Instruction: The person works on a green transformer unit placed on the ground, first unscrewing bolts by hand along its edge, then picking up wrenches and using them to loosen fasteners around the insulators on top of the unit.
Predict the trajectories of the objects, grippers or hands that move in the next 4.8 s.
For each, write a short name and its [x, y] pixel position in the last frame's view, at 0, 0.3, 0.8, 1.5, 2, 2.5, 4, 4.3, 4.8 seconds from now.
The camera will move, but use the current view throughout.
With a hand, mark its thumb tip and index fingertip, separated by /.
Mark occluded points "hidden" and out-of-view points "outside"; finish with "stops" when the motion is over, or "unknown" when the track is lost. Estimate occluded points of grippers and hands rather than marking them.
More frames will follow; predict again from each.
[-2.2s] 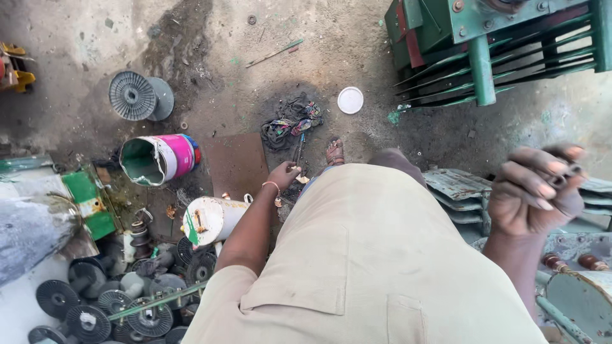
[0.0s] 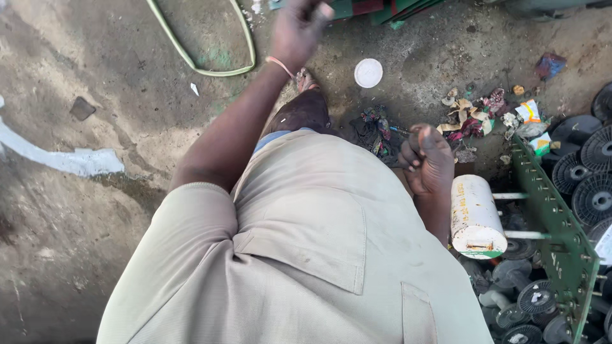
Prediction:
small metal hex nut: hidden [351, 104] [259, 37] outside outside outside outside outside outside
right hand: [428, 131]/[415, 132] [361, 97]/[357, 104] [295, 0]/[304, 0] outside outside outside outside outside outside

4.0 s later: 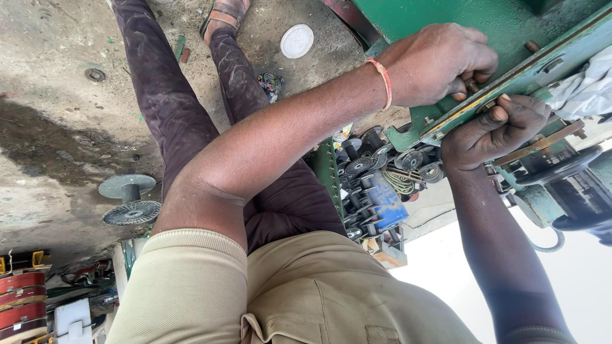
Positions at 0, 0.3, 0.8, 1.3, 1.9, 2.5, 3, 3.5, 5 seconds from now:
left hand: [460, 92]/[478, 75] [460, 83]/[480, 76] [465, 90]/[478, 75] [458, 86]/[471, 78] [467, 84]/[472, 81] [464, 83]/[473, 81] [465, 80]/[476, 79] [459, 84]/[471, 81] [465, 85]/[473, 83]

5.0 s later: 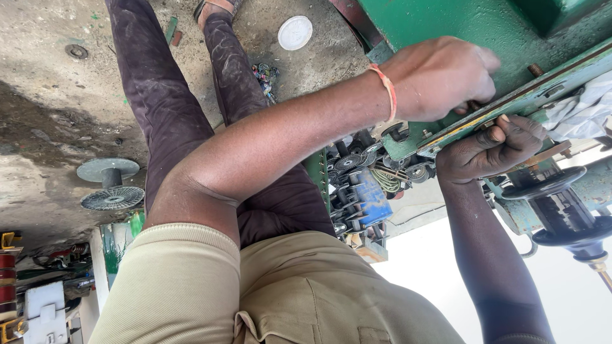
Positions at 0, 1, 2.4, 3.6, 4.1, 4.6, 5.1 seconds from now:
left hand: [466, 96]/[474, 94] [473, 103]/[477, 94] [456, 92]/[476, 93] [464, 94]/[477, 88] [456, 91]/[486, 83] [422, 96]/[479, 70] [459, 90]/[484, 81]

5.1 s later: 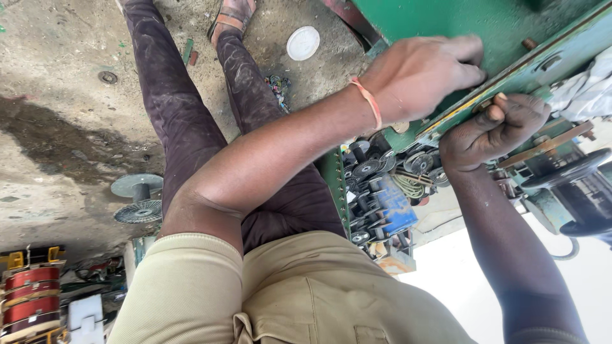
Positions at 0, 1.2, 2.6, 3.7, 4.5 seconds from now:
left hand: [457, 78]/[481, 66] [452, 87]/[463, 79] [478, 66]/[507, 42] [452, 94]/[476, 69] [454, 93]/[474, 75]

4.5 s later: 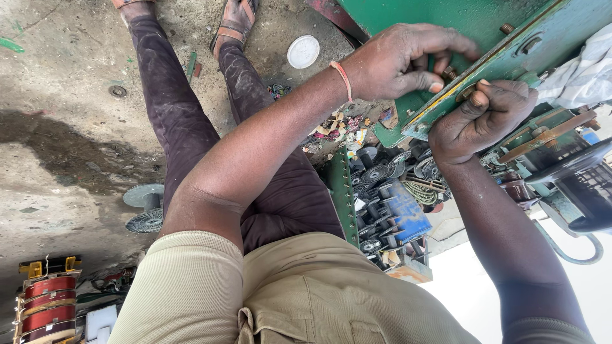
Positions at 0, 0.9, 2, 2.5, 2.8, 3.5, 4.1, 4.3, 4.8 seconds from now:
left hand: [444, 81]/[462, 62] [439, 63]/[443, 55] [482, 37]/[493, 10] [477, 25]/[496, 11] [481, 25]/[505, 12] [484, 22]/[482, 16] [428, 40]/[471, 18] [435, 31]/outside [436, 37]/[471, 34]
right hand: [479, 98]/[484, 89] [472, 94]/[474, 92] [512, 61]/[531, 68] [497, 50]/[527, 52] [502, 48]/[532, 49] [504, 46]/[536, 49] [502, 42]/[536, 46] [505, 41]/[538, 44] [507, 46]/[541, 49]

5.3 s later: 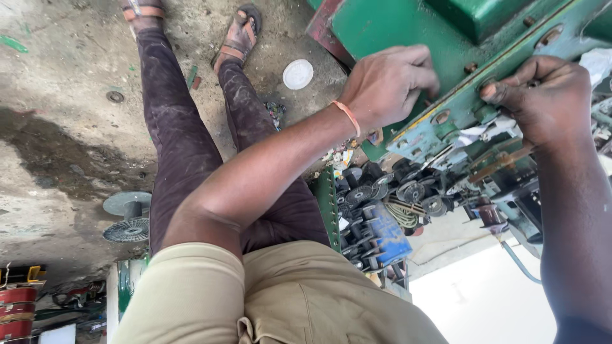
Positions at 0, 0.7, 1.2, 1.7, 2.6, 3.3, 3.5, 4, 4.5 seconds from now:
left hand: [425, 74]/[451, 77] [417, 79]/[454, 77] [409, 77]/[440, 74] [419, 62]/[469, 50] [421, 57]/[469, 50] [422, 56]/[466, 53] [416, 58]/[452, 59] [231, 137]/[234, 118] [269, 187]/[287, 224]
right hand: [485, 94]/[509, 99] [478, 89]/[501, 95] [481, 82]/[505, 90] [479, 79]/[502, 89] [474, 69]/[499, 75] [473, 73]/[501, 78] [473, 69]/[501, 73] [461, 46]/[499, 41] [284, 247]/[281, 222]

